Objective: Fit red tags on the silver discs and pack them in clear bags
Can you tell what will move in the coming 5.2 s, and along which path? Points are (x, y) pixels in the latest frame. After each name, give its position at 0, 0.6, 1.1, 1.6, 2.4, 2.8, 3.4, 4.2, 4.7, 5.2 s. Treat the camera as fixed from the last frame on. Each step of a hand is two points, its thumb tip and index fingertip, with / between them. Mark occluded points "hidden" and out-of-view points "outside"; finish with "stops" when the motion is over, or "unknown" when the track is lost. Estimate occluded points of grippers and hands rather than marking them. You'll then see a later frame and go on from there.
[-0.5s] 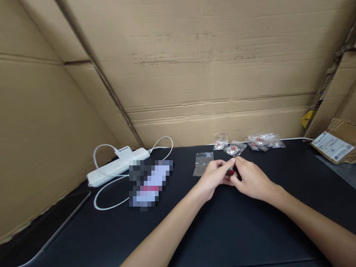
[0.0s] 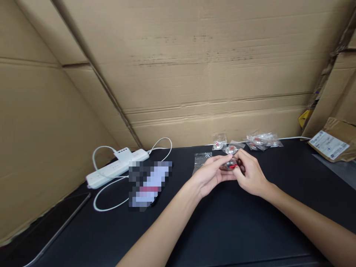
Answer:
silver disc with red tag: (231, 163) (230, 159) (233, 156) (231, 160) (236, 159) (232, 162) (232, 166) (229, 165) (229, 168) (229, 163)
clear plastic bag: (202, 161) (202, 161) (204, 164) (219, 171) (225, 169) (225, 176) (226, 180) (227, 171) (230, 165) (231, 161)
left hand: (233, 155)/(233, 158) (228, 150)/(235, 156) (206, 159)/(194, 164) (221, 164)/(221, 161) (227, 164)/(230, 159) (232, 169)/(234, 165) (234, 169)/(232, 165) (234, 162)/(229, 156) (229, 158)/(225, 151) (226, 157)/(228, 154)
right hand: (236, 165)/(237, 167) (233, 164)/(235, 164) (235, 156)/(240, 160) (236, 164)/(237, 165) (240, 159)/(240, 160) (237, 164)/(238, 165) (237, 169)/(237, 168) (237, 155)/(234, 153) (232, 161)/(233, 163) (233, 161)/(235, 162)

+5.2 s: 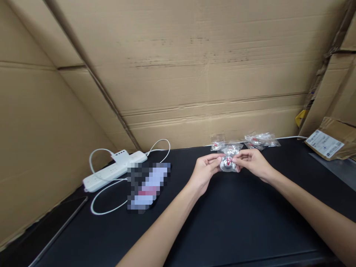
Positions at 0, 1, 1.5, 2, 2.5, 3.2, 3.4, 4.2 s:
silver disc with red tag: (228, 164) (230, 168) (231, 170) (232, 172) (228, 165) (231, 172) (232, 175) (231, 181)
clear plastic bag: (229, 162) (230, 167) (230, 169) (230, 168) (226, 162) (231, 171) (231, 174) (231, 178)
left hand: (225, 158)/(226, 155) (228, 163)/(227, 162) (226, 158)/(226, 159) (224, 154)/(226, 153) (225, 155)/(220, 151) (231, 164)/(229, 173) (230, 164)/(229, 174) (223, 168)/(219, 179)
right hand: (231, 161)/(233, 162) (232, 159)/(232, 161) (235, 154)/(234, 152) (237, 152)/(234, 149) (236, 153)/(232, 152) (232, 163)/(232, 164) (231, 164)/(232, 167) (234, 167)/(235, 169)

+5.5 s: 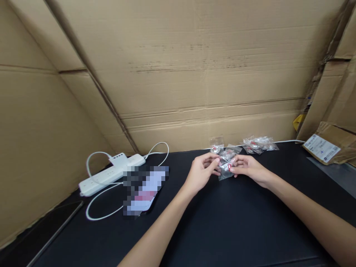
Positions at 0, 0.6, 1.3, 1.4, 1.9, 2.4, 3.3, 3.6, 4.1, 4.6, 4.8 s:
silver disc with red tag: (226, 168) (258, 140) (257, 140) (257, 140) (257, 140) (257, 140) hidden hidden hidden hidden hidden
clear plastic bag: (225, 167) (258, 138) (257, 138) (257, 138) (257, 138) (257, 138) hidden hidden hidden hidden hidden
clear plastic bag: (232, 151) (232, 151) (232, 151) (232, 151) (234, 161) (226, 172) (224, 163) (220, 159) (221, 165) (218, 166) (217, 167)
silver disc: (229, 153) (229, 153) (229, 153) (229, 153) (235, 161) (222, 174) (217, 162) (211, 158) (218, 161) (220, 166) (219, 170)
left hand: (222, 160)/(223, 159) (224, 164)/(223, 169) (223, 167)/(224, 171) (223, 168)/(224, 171) (225, 166)/(221, 159) (230, 170)/(228, 167) (224, 163)/(224, 158) (217, 156)/(215, 156) (222, 160)/(221, 159) (217, 154)/(222, 155) (216, 152)/(221, 152)
right hand: (230, 170)/(232, 167) (260, 138)/(265, 138) (240, 149)/(240, 146) (233, 153)/(235, 146) (237, 153)/(235, 153) (231, 162)/(229, 156) (237, 152)/(238, 155) (238, 151)/(238, 153) (229, 161)/(229, 165) (226, 165)/(223, 163) (224, 168)/(224, 169)

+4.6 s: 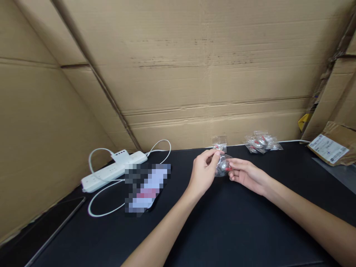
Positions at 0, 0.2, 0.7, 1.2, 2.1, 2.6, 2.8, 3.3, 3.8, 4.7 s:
clear plastic bag: (222, 165) (221, 165) (219, 164) (215, 161) (217, 170) (206, 169) (200, 168) stops
silver disc: (224, 165) (222, 168) (223, 166) (237, 160) (234, 160) (233, 162) (228, 165) (221, 164) (224, 167) (224, 171)
small red tag: hidden hidden hidden (244, 162) hidden hidden hidden (219, 165) (224, 167) (238, 157)
left hand: (221, 152)/(226, 153) (220, 150)/(225, 151) (216, 150)/(219, 150) (210, 163)/(207, 164) (215, 169)/(217, 169) (216, 167)/(215, 170) (227, 163)/(227, 164) (217, 163)/(219, 164) (222, 164)/(222, 165) (220, 169)/(223, 171)
right hand: (230, 164)/(227, 162) (228, 166)/(228, 168) (230, 163)/(231, 167) (237, 154)/(240, 159) (234, 160)/(234, 161) (233, 160)/(233, 162) (229, 165)/(227, 164) (237, 160)/(234, 160) (232, 166)/(227, 163) (240, 154)/(239, 158)

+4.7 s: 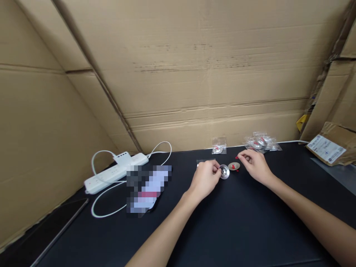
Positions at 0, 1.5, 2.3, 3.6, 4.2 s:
silver disc: (224, 172) hidden (226, 172) (231, 164) (229, 167)
small red tag: (237, 158) (237, 163) (245, 160) hidden hidden
left hand: (220, 170)/(223, 171) (237, 184)/(241, 176) (226, 173)/(229, 170) (231, 163)/(234, 157) (233, 172)/(233, 160)
right hand: (239, 155)/(239, 159) (238, 157)/(242, 167) (243, 162)/(240, 161) (230, 163)/(230, 166) (232, 162)/(226, 166)

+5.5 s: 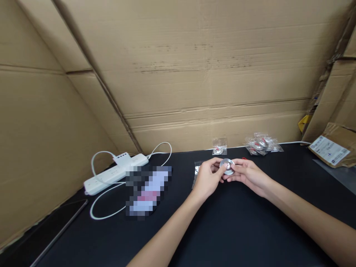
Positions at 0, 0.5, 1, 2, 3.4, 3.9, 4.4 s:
left hand: (229, 165)/(230, 164) (226, 164)/(223, 166) (228, 163)/(223, 165) (230, 161)/(232, 157) (229, 165)/(227, 161) stops
right hand: (230, 165)/(227, 166) (230, 163)/(227, 157) (227, 174)/(225, 161) (229, 167)/(228, 155) (229, 171)/(227, 158) (229, 173)/(226, 158) (230, 170)/(229, 157)

